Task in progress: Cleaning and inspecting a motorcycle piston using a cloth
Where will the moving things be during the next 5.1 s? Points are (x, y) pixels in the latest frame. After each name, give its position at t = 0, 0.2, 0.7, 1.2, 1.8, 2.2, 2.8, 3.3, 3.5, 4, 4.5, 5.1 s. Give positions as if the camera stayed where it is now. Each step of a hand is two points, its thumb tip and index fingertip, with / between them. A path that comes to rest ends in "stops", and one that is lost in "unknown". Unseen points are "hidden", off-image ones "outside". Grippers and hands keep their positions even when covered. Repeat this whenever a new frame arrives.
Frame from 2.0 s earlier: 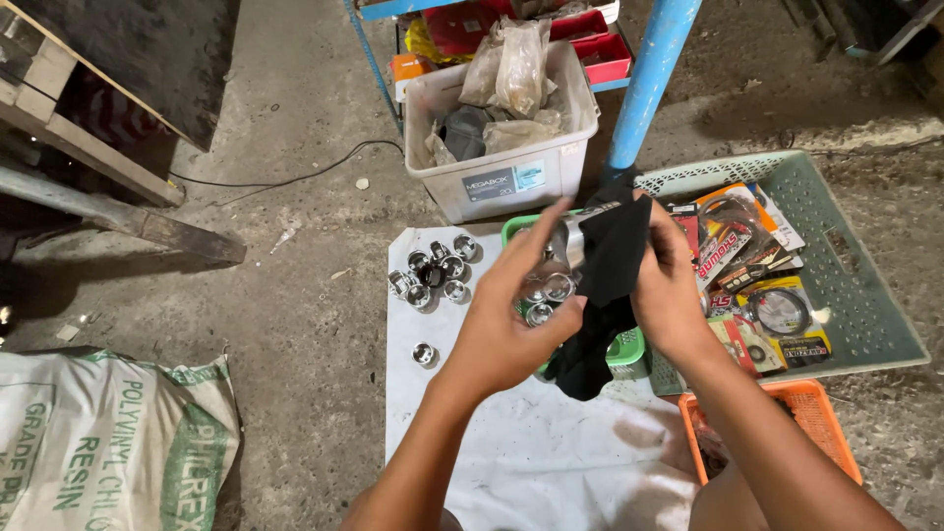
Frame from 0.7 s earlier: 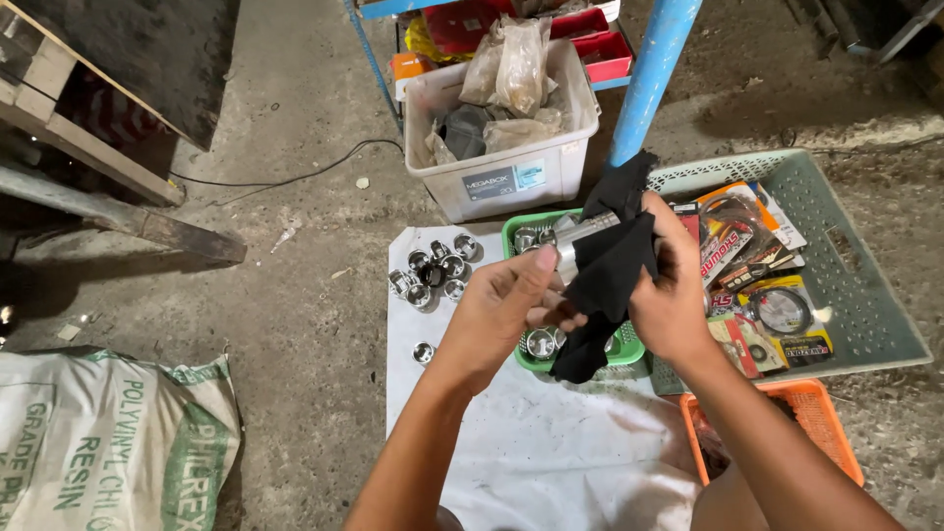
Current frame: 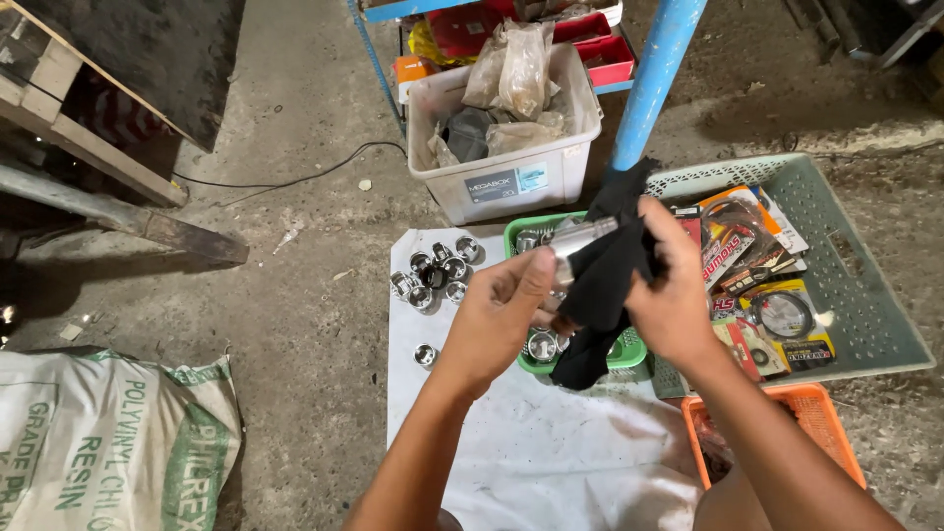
black cloth: (605, 277) (615, 269) (623, 255) (552, 251) (510, 277) (527, 303) (523, 288) (564, 272) (560, 271) (554, 288) (539, 262) (564, 278)
silver piston: (578, 251) (581, 248) (555, 228) (488, 233) (461, 242) (463, 248) (474, 252) (486, 233) (507, 236) (508, 232) (479, 228) (508, 262)
left hand: (548, 254)/(570, 246) (594, 300)/(568, 224) (558, 273)/(528, 197) (451, 225)/(500, 215) (415, 214)/(473, 212) (414, 217)/(467, 206) (436, 217)/(479, 239) (438, 216)/(493, 221) (468, 224)/(518, 214) (509, 238)/(499, 220) (433, 225)/(502, 200) (523, 234)/(541, 243)
right hand: (606, 254)/(600, 216) (624, 237)/(606, 209) (633, 201)/(639, 185) (551, 297)/(534, 279) (524, 323)/(512, 305) (539, 319)/(509, 275) (540, 318)/(501, 286) (576, 286)/(554, 249) (565, 280)/(547, 245) (559, 294)/(545, 247) (543, 302)/(525, 275) (559, 294)/(555, 259)

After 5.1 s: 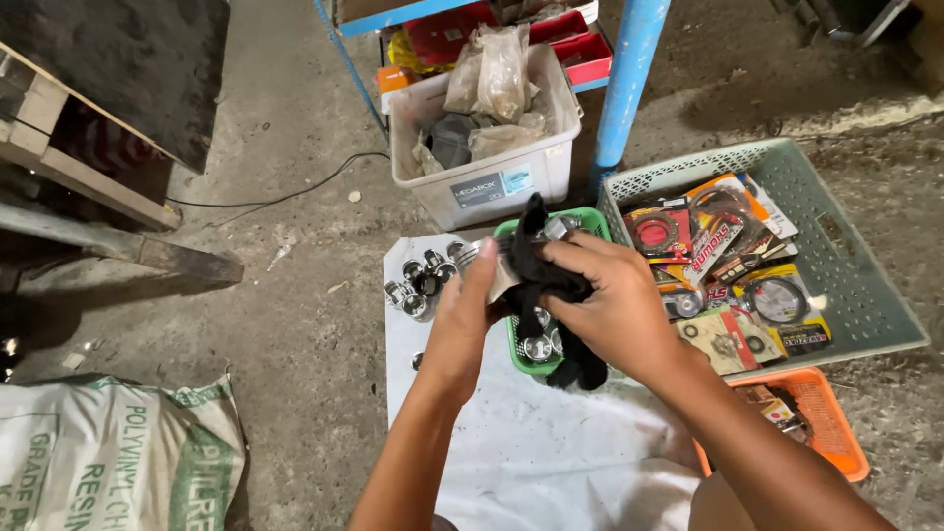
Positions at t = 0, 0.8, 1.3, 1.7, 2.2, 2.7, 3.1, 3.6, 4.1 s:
black cloth: (543, 283) (535, 291) (541, 288) (561, 294) (545, 289) (554, 283) (538, 277) (560, 346) (603, 311)
silver piston: (487, 270) (491, 262) (487, 275) (498, 276) (491, 269) (489, 258) (490, 250) (504, 255) (479, 243)
left hand: (497, 243)/(521, 249) (479, 239)/(509, 250) (505, 244)/(517, 269) (512, 248)/(528, 273) (491, 245)/(518, 265) (463, 240)/(504, 235) (472, 243)/(489, 222) (514, 276)/(499, 204) (467, 254)/(477, 222)
right hand: (540, 299)/(532, 264) (537, 296)/(534, 276) (543, 299)/(535, 274) (552, 308)/(561, 288) (541, 297)/(549, 269) (551, 306)/(548, 263) (554, 287)/(545, 263) (550, 326)/(533, 308) (605, 266)/(590, 227)

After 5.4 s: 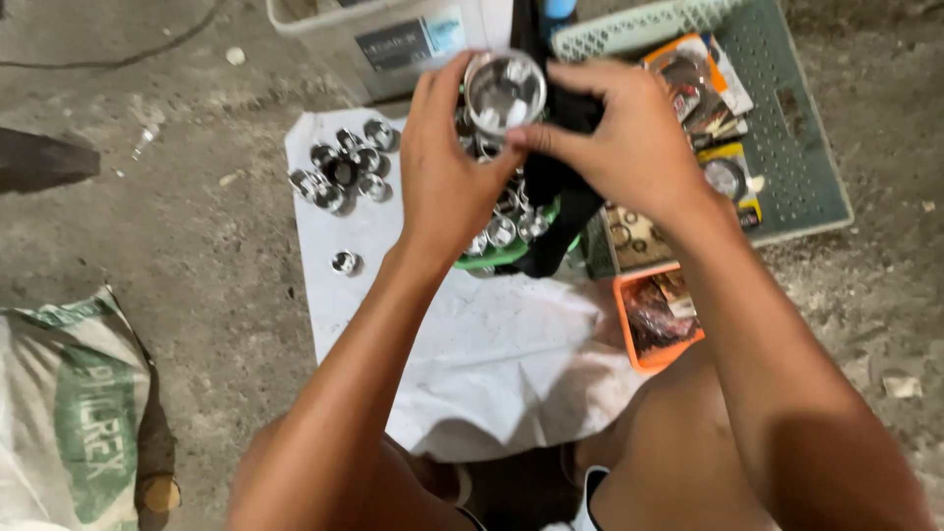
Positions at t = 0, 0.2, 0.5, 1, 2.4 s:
black cloth: (558, 177) (577, 156) (587, 206) (578, 230) (566, 255)
silver piston: (504, 93) (525, 60) (506, 111) (523, 174) hidden
left hand: (529, 136)/(481, 53) (542, 114)/(498, 25) (522, 147)/(487, 78) (529, 199)/(508, 152) unknown
right hand: (519, 142)/(532, 84) (538, 117)/(564, 61) (567, 179)/(562, 148) (570, 220)/(562, 204) (562, 258)/(536, 197)

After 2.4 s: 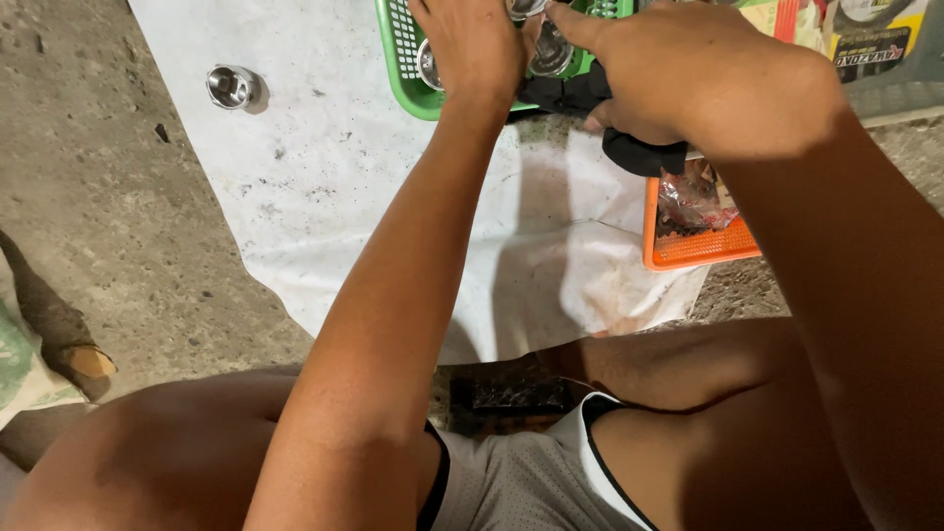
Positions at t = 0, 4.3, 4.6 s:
black cloth: (605, 118) (376, 23) outside
right hand: (598, 124)/(566, 2) outside unknown

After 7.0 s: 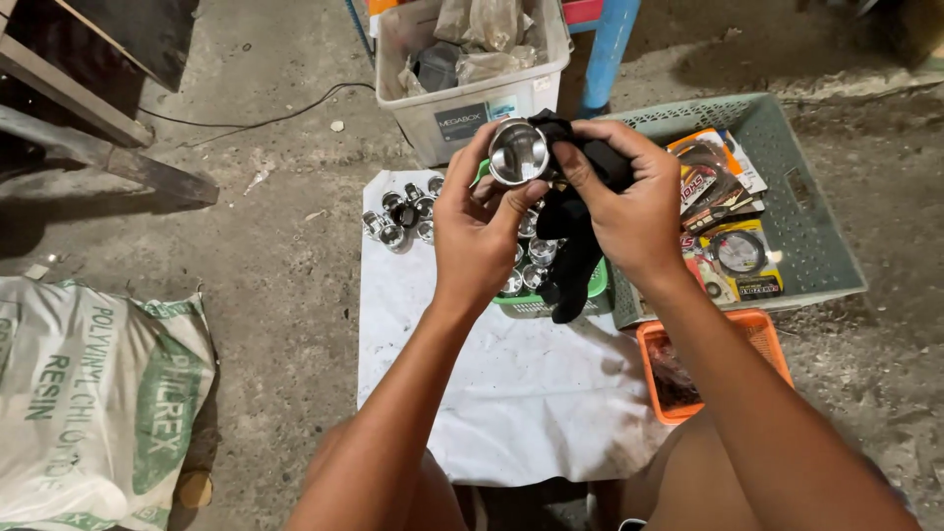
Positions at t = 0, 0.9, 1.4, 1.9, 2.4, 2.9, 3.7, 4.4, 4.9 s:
black cloth: (572, 214) (581, 210) (596, 236) (591, 246) (582, 235) (558, 251) (562, 263) (589, 244) (585, 254)
left hand: (549, 181)/(500, 115) (557, 187)/(514, 117) (561, 182)/(517, 107) (554, 180)/(508, 106) (546, 185)/(509, 109) (526, 177)/(483, 106) (522, 182)/(499, 101) (553, 184)/(527, 109) (563, 187)/(526, 112)
right hand: (554, 152)/(559, 139) (566, 141)/(570, 131) (572, 159)/(572, 147) (564, 168)/(562, 156) (556, 168)/(563, 146) (544, 175)/(535, 153) (545, 187)/(547, 150) (565, 181)/(570, 154) (563, 178)/(564, 152)

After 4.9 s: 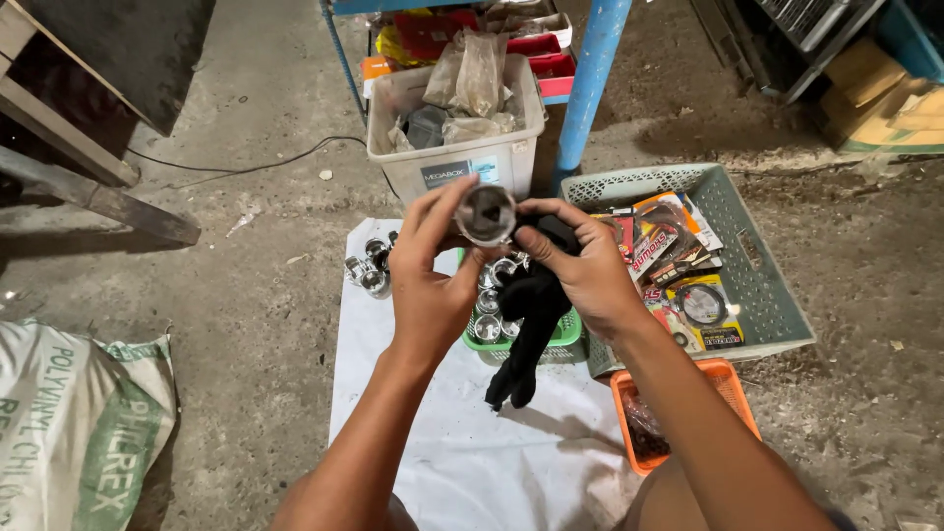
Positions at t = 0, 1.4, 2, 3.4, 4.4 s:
silver piston: (485, 214) (500, 234) (507, 230) (510, 223) (485, 226)
left hand: (510, 239)/(476, 171) (498, 244)/(507, 242) (502, 249)/(504, 235) (512, 246)/(503, 231) (504, 244)/(491, 216)
right hand: (512, 231)/(514, 208) (500, 271)/(503, 210) (518, 245)/(524, 200) (524, 237)/(529, 197) (507, 244)/(512, 214)

